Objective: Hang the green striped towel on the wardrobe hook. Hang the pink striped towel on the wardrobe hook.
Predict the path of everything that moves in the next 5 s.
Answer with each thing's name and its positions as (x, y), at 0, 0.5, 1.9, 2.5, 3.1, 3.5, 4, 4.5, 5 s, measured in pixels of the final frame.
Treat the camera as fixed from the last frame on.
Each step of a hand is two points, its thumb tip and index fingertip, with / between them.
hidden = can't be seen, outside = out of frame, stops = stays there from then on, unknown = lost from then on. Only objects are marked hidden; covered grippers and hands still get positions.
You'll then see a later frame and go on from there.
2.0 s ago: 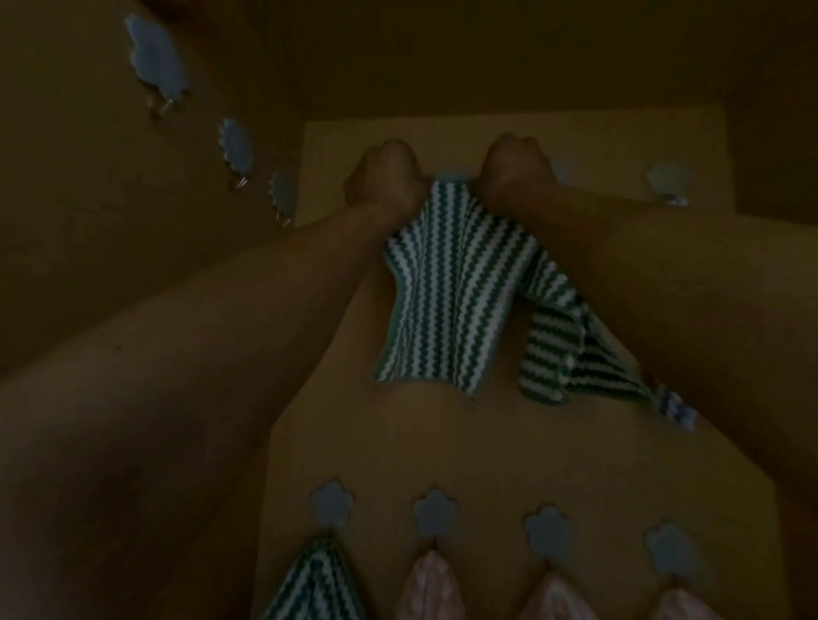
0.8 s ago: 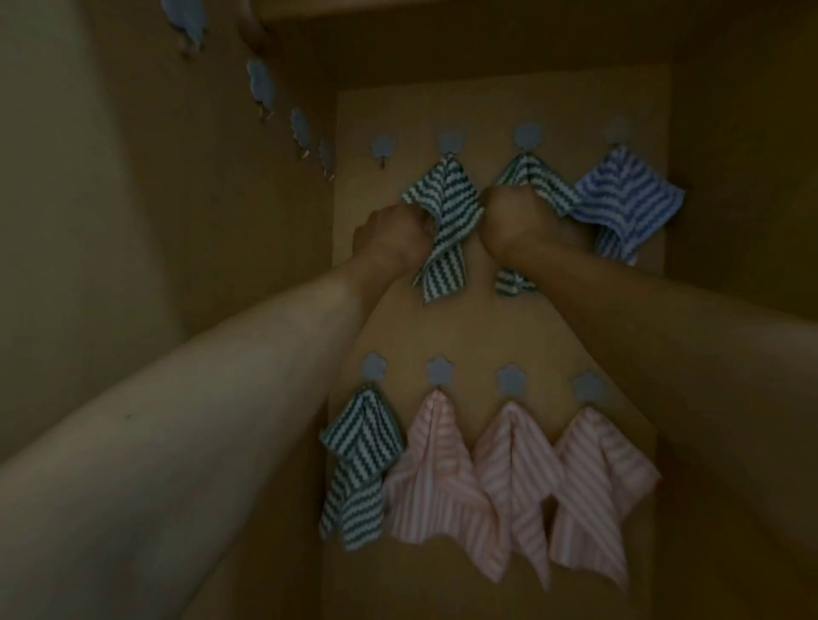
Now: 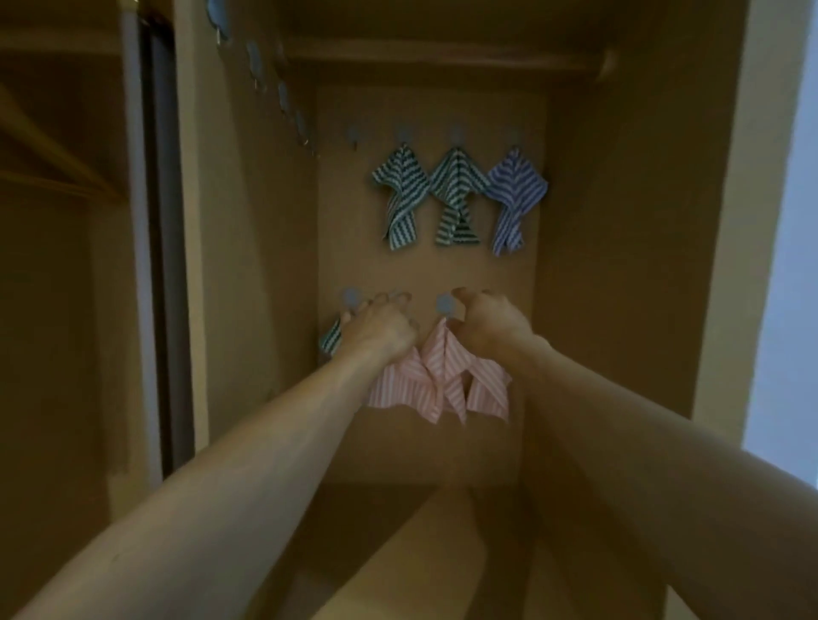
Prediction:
left hand: (412, 316)/(406, 294) (511, 478)/(490, 433) unknown
right hand: (448, 317)/(456, 291) (558, 487)/(554, 437) unknown

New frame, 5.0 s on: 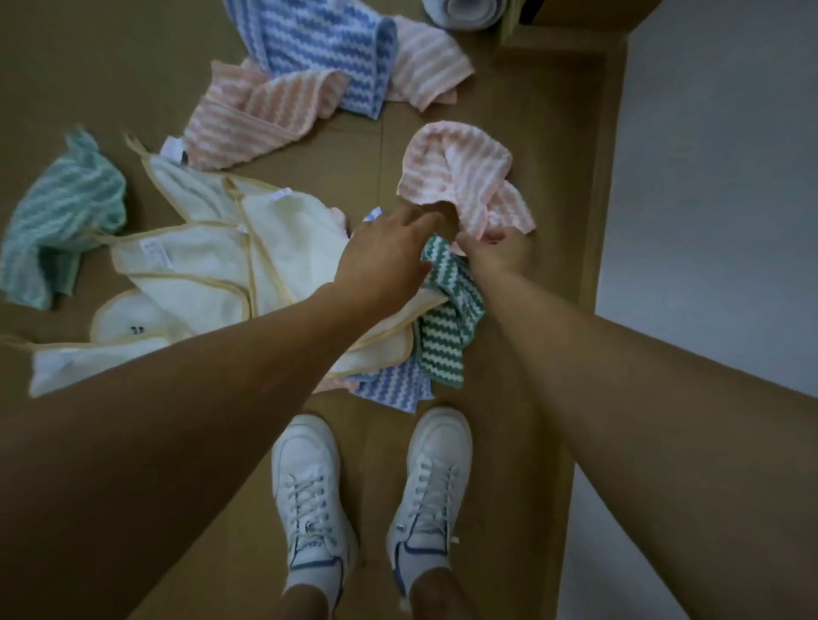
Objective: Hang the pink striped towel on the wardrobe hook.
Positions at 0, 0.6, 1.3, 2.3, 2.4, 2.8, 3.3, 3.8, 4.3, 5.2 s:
pink and white striped towel: (461, 178) (498, 206) hidden hidden hidden hidden hidden hidden hidden hidden
left hand: (427, 263)/(438, 221) (485, 176)/(526, 50) unknown
right hand: (458, 230)/(475, 237) (544, 142)/(512, 143) unknown

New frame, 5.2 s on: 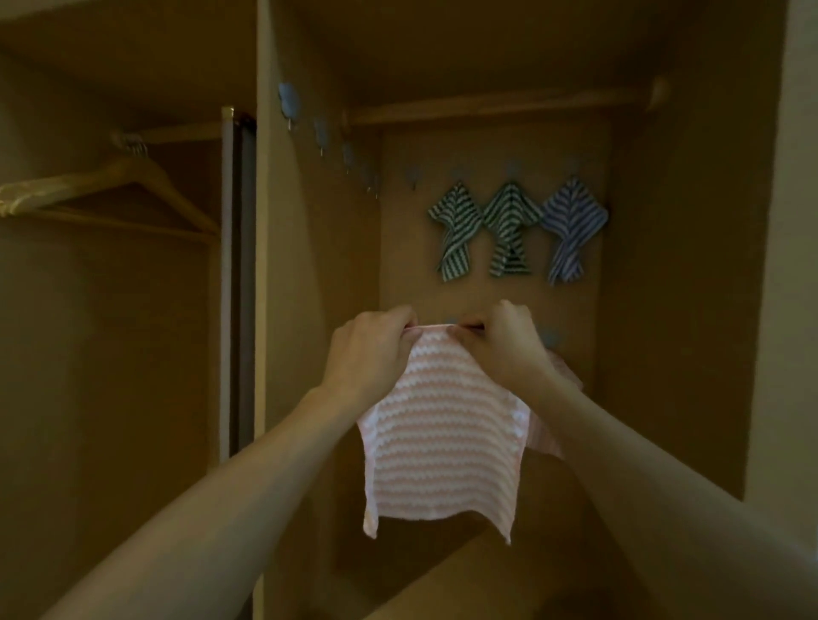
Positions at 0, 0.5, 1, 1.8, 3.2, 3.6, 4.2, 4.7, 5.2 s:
pink and white striped towel: (441, 432) (444, 351) (431, 286) (410, 238) (414, 232) (405, 242) stops
left hand: (420, 325)/(411, 334) (426, 289)/(422, 292) (408, 226)/(406, 231) (394, 177)/(399, 171) (404, 237)/(399, 224) (408, 264)/(401, 251) (420, 334)/(417, 315) (426, 431)/(424, 388) outside
right hand: (456, 324)/(479, 348) (444, 289)/(446, 296) (434, 222)/(441, 236) (430, 171)/(431, 171) (420, 243)/(419, 234) (432, 266)/(432, 255) (456, 345)/(463, 320) (491, 482)/(492, 427) outside

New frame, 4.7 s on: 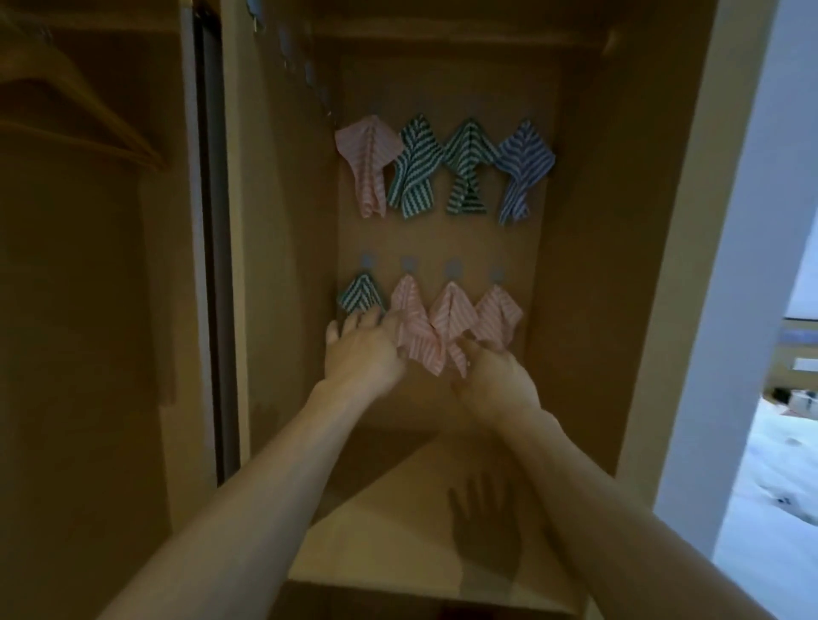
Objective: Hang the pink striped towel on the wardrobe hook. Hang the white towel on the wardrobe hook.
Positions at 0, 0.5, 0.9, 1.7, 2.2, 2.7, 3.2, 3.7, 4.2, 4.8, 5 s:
left hand: (404, 340)/(400, 305) outside/(465, 546) outside unknown
right hand: (459, 378)/(459, 335) outside/(549, 596) outside unknown

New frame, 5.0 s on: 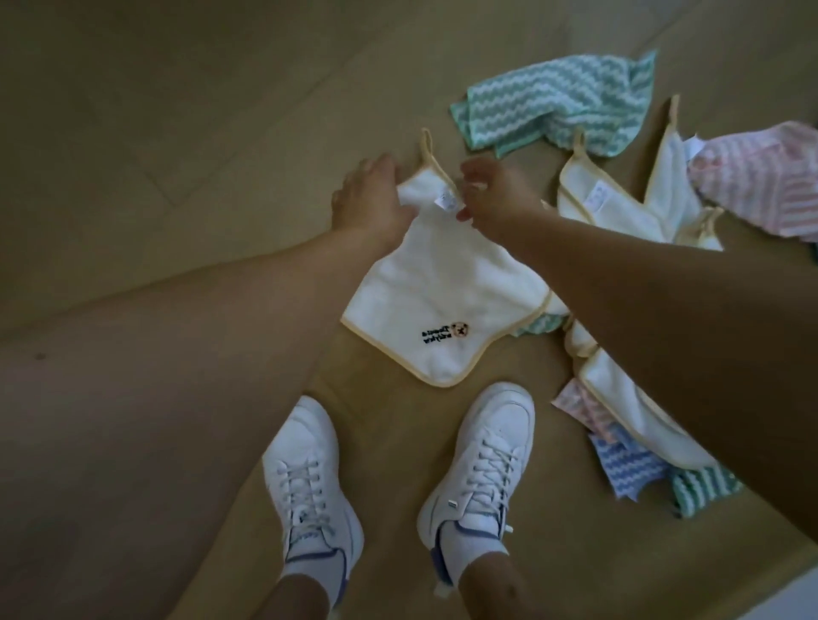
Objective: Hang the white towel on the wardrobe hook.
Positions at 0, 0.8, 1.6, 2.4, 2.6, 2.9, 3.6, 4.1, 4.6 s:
right hand: (474, 199)/(471, 197) (464, 200)/(460, 180) unknown

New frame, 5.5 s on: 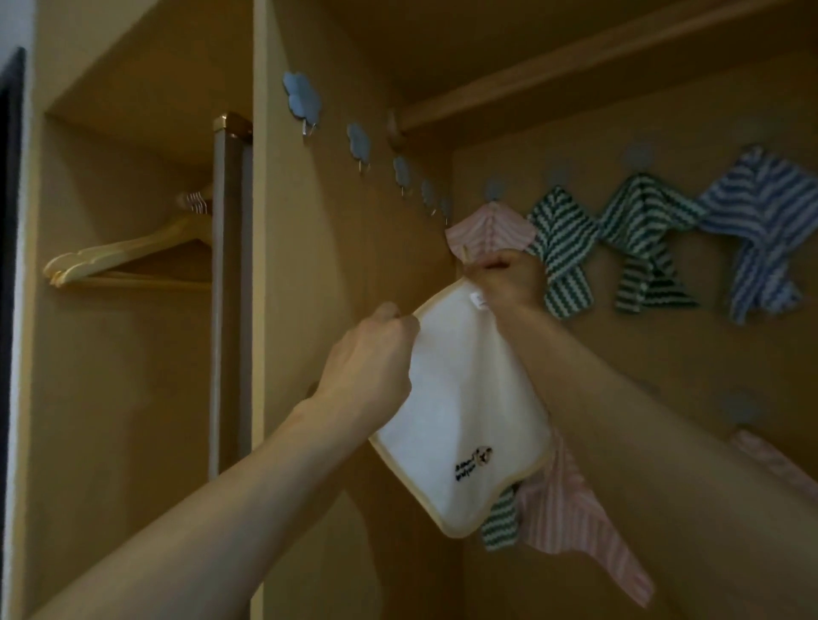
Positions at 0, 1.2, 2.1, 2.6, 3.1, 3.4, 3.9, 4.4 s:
white towel with yellow trim and logo: (463, 409) (459, 323) (463, 328) (463, 332) (468, 325) (463, 322) (457, 331) (457, 331)
left hand: (389, 350)/(413, 330) (428, 299)/(444, 303) (424, 301)/(439, 307) (423, 309)/(440, 314) (423, 323)/(435, 321) (434, 346)/(436, 336) (489, 477)/(481, 410) outside
right hand: (465, 267)/(471, 268) (464, 222)/(467, 227) (452, 232)/(459, 230) (454, 239)/(455, 237) (481, 262)/(475, 248) (487, 324)/(482, 298) (517, 484)/(519, 434) outside

